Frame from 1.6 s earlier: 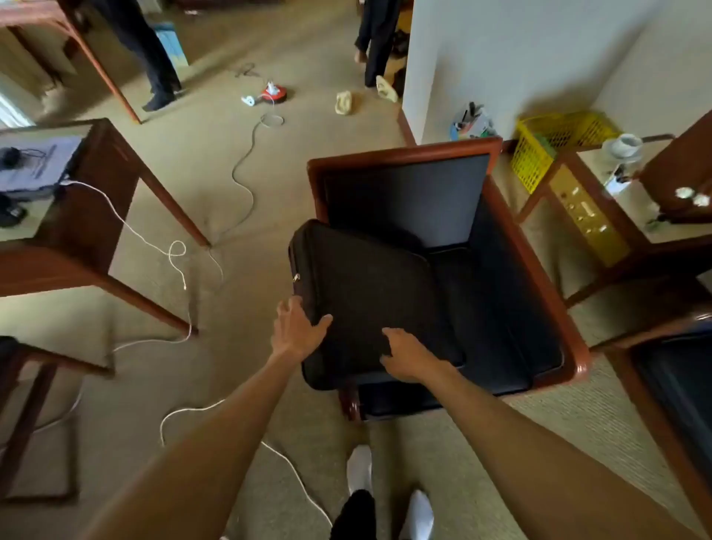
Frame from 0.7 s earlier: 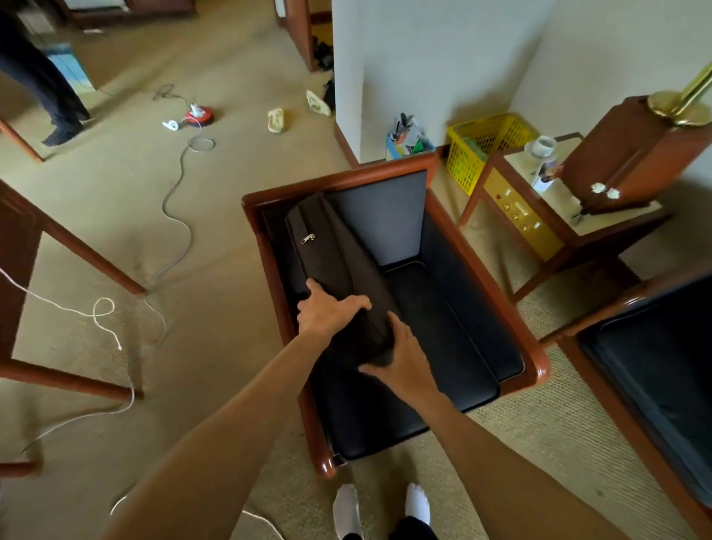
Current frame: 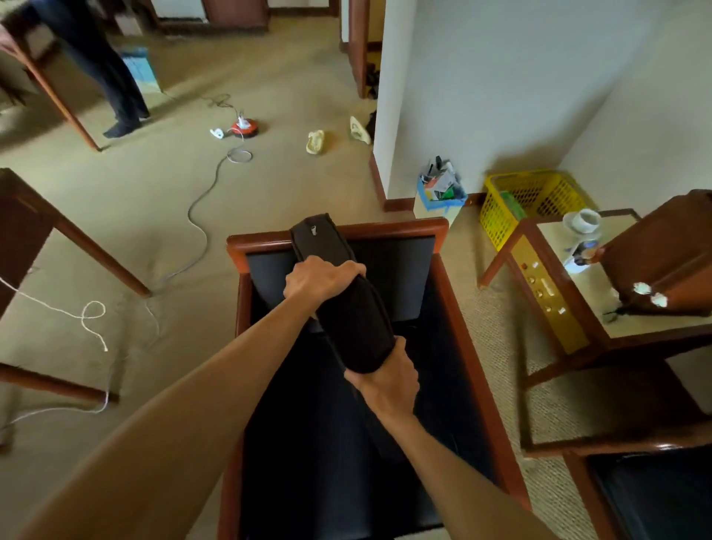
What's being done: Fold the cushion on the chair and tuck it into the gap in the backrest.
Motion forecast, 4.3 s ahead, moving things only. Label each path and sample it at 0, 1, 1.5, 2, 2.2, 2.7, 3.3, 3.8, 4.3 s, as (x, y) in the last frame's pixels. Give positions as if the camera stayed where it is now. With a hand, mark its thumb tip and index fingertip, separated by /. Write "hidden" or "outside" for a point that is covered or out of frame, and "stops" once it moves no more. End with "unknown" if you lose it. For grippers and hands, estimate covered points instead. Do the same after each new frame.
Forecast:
black back cushion: (347, 312) (358, 325) (363, 308) (363, 327) (361, 332) (354, 320) (351, 320) (348, 291) (347, 283)
left hand: (365, 266)/(330, 282) (310, 302)/(345, 235) (291, 306)/(290, 247) (278, 348)/(273, 299) (270, 359)/(265, 310) (317, 337)/(316, 297) (312, 344)/(310, 307) (316, 306)/(315, 255) (320, 289)/(323, 242)
right hand: (342, 368)/(383, 343) (389, 374)/(408, 328) (397, 331)/(399, 289) (384, 342)/(374, 300) (372, 356)/(369, 308) (389, 342)/(381, 296) (391, 335)/(375, 293) (378, 302)/(378, 250) (375, 283)/(376, 235)

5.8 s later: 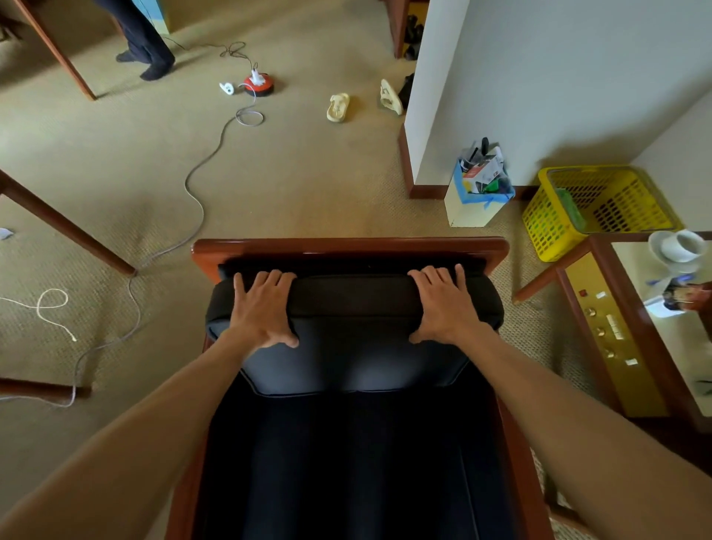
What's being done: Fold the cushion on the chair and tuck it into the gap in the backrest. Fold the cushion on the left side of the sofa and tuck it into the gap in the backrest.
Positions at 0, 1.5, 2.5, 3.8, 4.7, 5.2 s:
left hand: (304, 344)/(293, 276) (287, 339)/(277, 283) unknown
right hand: (405, 341)/(411, 272) (417, 324)/(432, 276) unknown

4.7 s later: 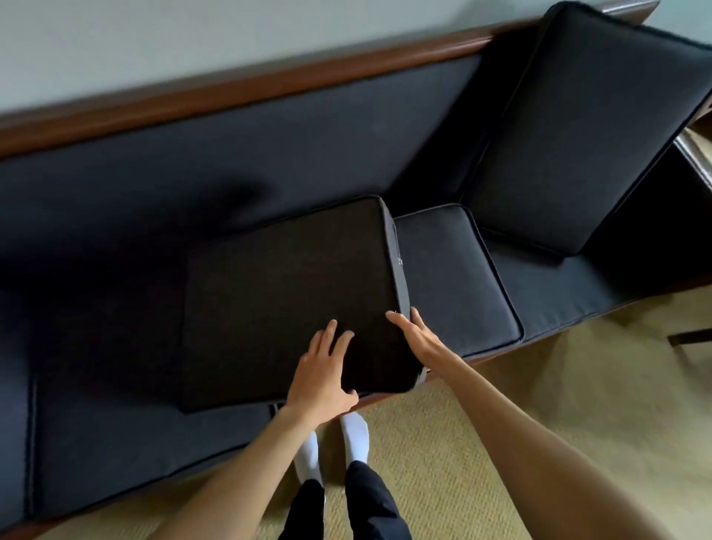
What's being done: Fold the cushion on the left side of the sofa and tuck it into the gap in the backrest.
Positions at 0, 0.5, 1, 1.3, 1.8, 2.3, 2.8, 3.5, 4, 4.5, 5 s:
dark grey zippered cushion: (295, 306) (210, 289) outside outside outside outside outside outside outside outside outside
left hand: (357, 385)/(352, 328) (285, 370)/(248, 281) (87, 349)/(7, 260) (29, 354)/outside outside outside outside (85, 355)/(26, 286) outside outside outside
right hand: (385, 309)/(409, 308) (276, 232)/(326, 265) (151, 203)/(159, 168) (107, 274)/outside outside outside outside (118, 343)/(46, 272) (115, 328)/(60, 253) (152, 340)/(125, 252) (72, 329)/(54, 258)

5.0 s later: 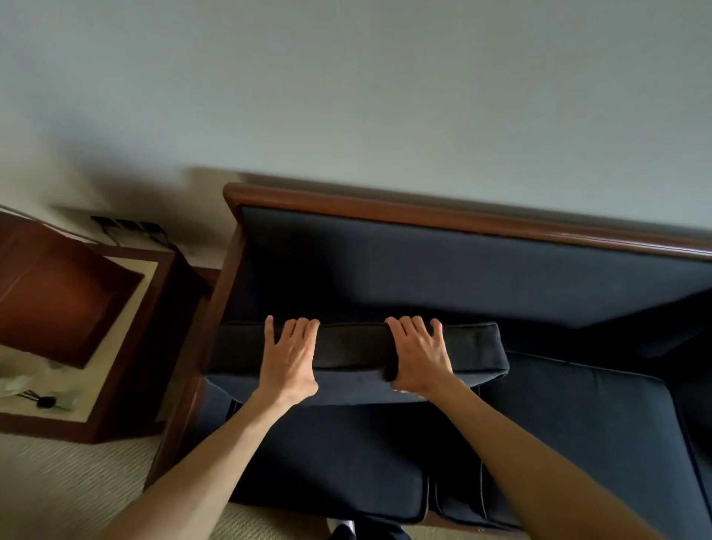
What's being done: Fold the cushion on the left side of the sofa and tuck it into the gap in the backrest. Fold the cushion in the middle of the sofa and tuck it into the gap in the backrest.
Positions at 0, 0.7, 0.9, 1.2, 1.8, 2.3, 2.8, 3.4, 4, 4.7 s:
dark grey zippered cushion: (356, 362) (344, 300) (341, 296) (346, 281) (346, 277) (346, 277) (342, 275) (328, 258) stops
dark grey piped cushion: (590, 445) (590, 445) (590, 445) (590, 445) (590, 445) (590, 445) (590, 445) (590, 445) (590, 445) (597, 459)
left hand: (302, 384)/(312, 330) (291, 309)/(304, 260) (289, 301)/(300, 252) (302, 268)/(310, 214) (357, 273)/(355, 219) (316, 256)/(296, 201) (307, 261)/(289, 213) (577, 339)/(578, 312) outside/(671, 516) outside/(591, 506)
right hand: (388, 383)/(391, 321) (370, 314)/(377, 257) (369, 308)/(376, 246) (384, 289)/(392, 243) (381, 258)/(391, 218) (383, 268)/(386, 216) (424, 273)/(430, 232) (600, 345)/(584, 316) outside (626, 519)/(611, 521)

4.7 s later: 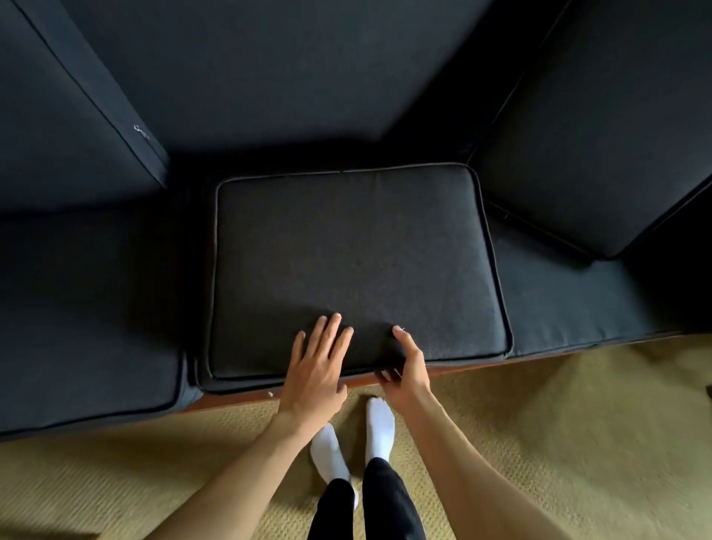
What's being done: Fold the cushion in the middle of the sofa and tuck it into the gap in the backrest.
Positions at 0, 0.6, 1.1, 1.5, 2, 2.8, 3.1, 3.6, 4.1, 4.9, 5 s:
dark grey piped cushion: (354, 273) (350, 270) (349, 231) (341, 217) (319, 228) (319, 237) (316, 208) (289, 91) (290, 91) (287, 74) (287, 74)
left hand: (341, 390)/(346, 329) (303, 377)/(332, 306) (306, 290)/(323, 199) (277, 245)/(299, 148) (323, 263)/(324, 128) (214, 280)/(185, 138) (188, 206)/(187, 115) (155, 48)/outside (179, 30)/outside (238, 5)/outside outside
right hand: (386, 332)/(384, 341) (384, 311)/(378, 334) (423, 306)/(400, 214) (414, 257)/(399, 167) (392, 252)/(370, 105) (370, 255)/(364, 131) (352, 184)/(349, 87) (327, 53)/outside (319, 33)/outside (269, 8)/outside outside

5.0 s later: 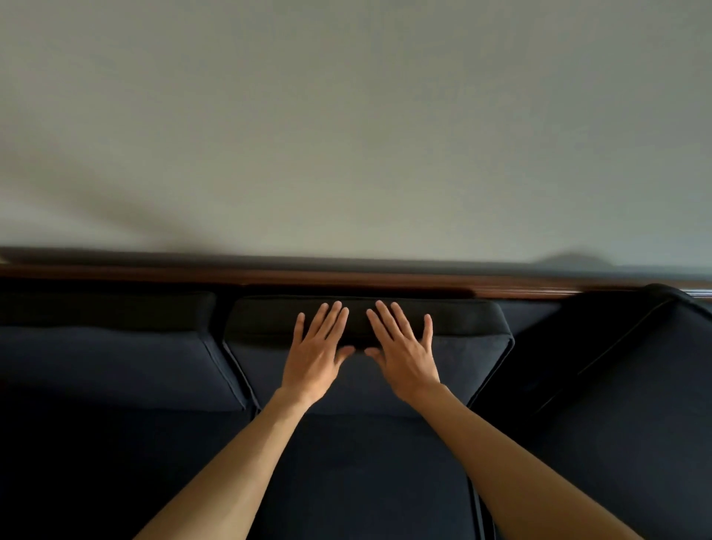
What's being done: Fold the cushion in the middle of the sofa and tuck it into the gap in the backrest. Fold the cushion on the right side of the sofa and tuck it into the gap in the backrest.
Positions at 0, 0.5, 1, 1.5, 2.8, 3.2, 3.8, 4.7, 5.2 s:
dark grey piped cushion: (634, 412) (634, 412) (634, 412) (634, 412) (632, 437) (628, 450) (683, 496) (670, 531) (567, 498)
left hand: (351, 350)/(343, 312) (285, 327)/(271, 298) (292, 333)/(281, 307) (458, 338)/(457, 322) outside outside outside outside outside/(560, 492)
right hand: (367, 350)/(373, 310) (429, 327)/(445, 301) (434, 340)/(444, 309) (541, 368)/(513, 350) outside outside outside outside outside

